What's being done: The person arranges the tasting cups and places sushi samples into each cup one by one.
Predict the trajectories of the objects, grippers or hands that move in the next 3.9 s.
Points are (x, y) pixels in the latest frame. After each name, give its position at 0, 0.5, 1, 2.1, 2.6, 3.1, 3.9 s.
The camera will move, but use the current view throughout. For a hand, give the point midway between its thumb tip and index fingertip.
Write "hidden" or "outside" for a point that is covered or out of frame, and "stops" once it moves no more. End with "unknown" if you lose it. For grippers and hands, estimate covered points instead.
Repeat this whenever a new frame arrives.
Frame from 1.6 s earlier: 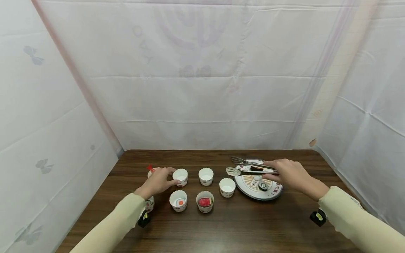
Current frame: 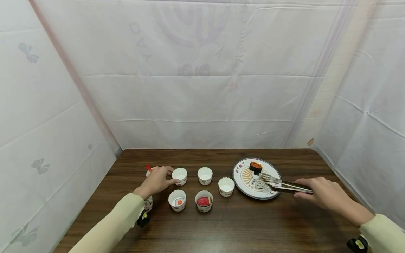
metal serving tongs: (283, 185) (287, 186) (287, 187) (287, 185) (281, 180) (269, 171) (232, 162)
round maki roll with green center: (263, 185) (265, 184) (265, 185) (265, 183) (259, 177) (247, 170) (213, 164)
right hand: (290, 190) (295, 192) (295, 191) (294, 189) (290, 184) (277, 173) (238, 163)

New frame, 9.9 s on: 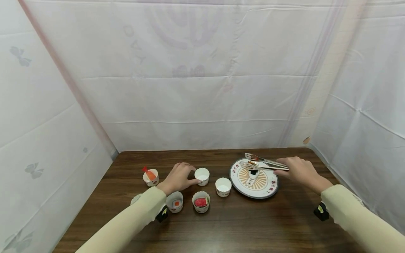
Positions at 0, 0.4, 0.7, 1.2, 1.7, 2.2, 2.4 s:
right hand: (270, 167) (276, 169) (278, 171) (278, 171) (278, 171) (277, 167) (274, 164)

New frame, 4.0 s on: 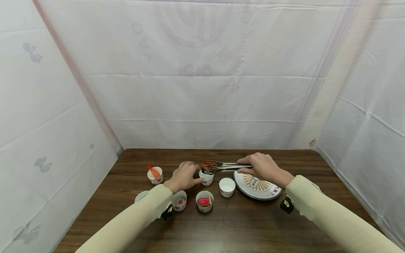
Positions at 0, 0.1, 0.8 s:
orange roe gunkan sushi: (208, 168) (208, 169) (207, 176)

